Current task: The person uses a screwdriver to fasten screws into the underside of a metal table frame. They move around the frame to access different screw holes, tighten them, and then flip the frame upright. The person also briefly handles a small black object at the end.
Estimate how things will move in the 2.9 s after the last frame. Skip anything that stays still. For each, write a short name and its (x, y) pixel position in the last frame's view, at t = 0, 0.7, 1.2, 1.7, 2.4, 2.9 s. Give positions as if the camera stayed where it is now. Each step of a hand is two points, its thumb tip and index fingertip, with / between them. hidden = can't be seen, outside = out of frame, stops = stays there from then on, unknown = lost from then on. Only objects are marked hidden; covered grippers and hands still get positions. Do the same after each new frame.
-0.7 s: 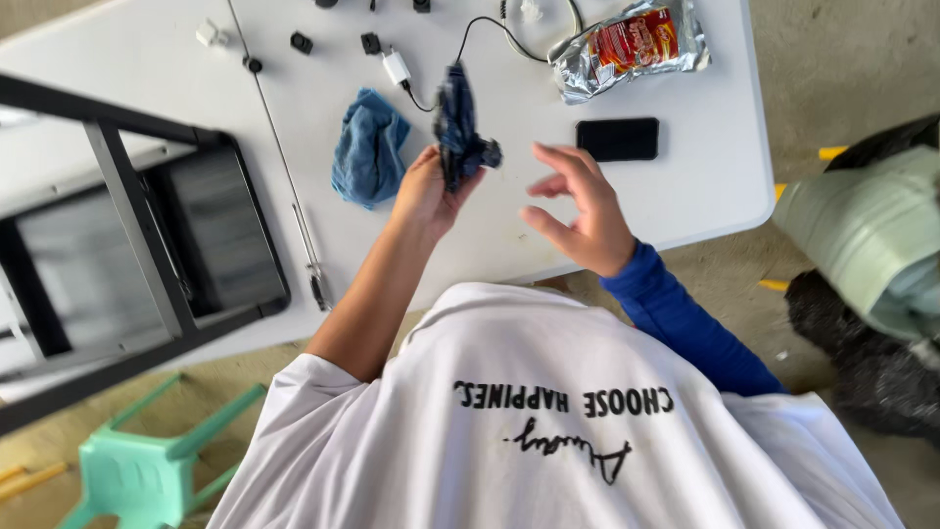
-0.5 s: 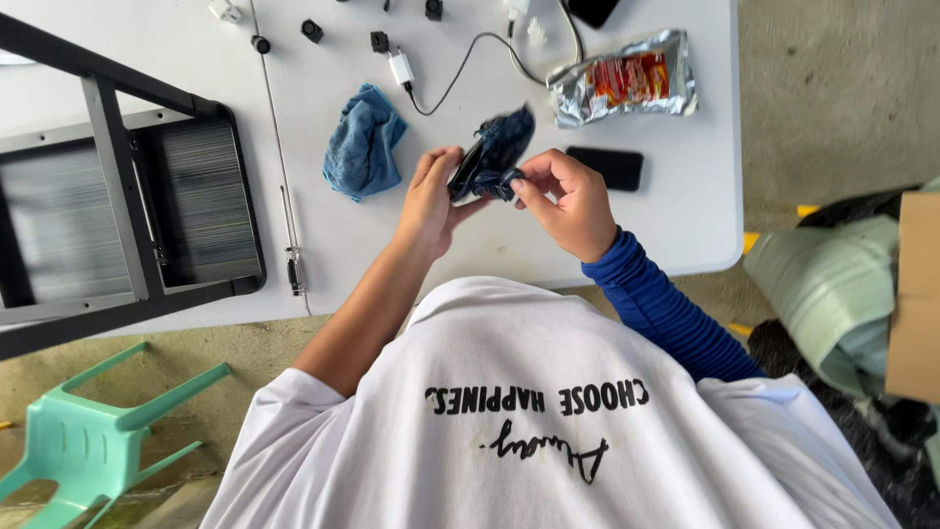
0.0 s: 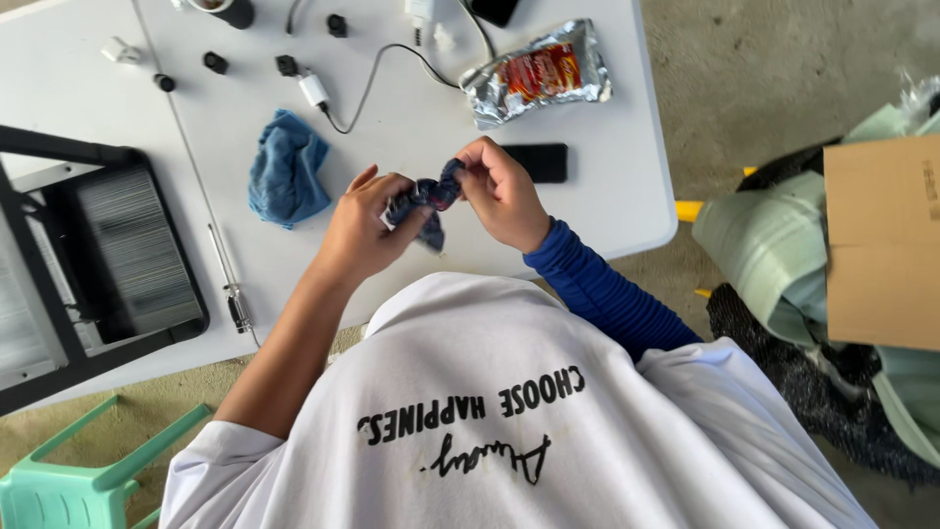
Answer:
small dark knotted plastic bag: (423, 206) (464, 213) (450, 188) (470, 189) (382, 137) (479, 73)
left hand: (425, 213)/(415, 194) (457, 205)/(448, 202) (430, 179)/(436, 152) (450, 200)/(447, 182) (366, 126)/(350, 125) (601, 127)/(583, 75)
right hand: (457, 176)/(458, 171) (479, 186)/(474, 169) (454, 198)/(452, 194) (458, 194)/(466, 175) (616, 176)/(680, 101) (865, 227)/(920, 195)

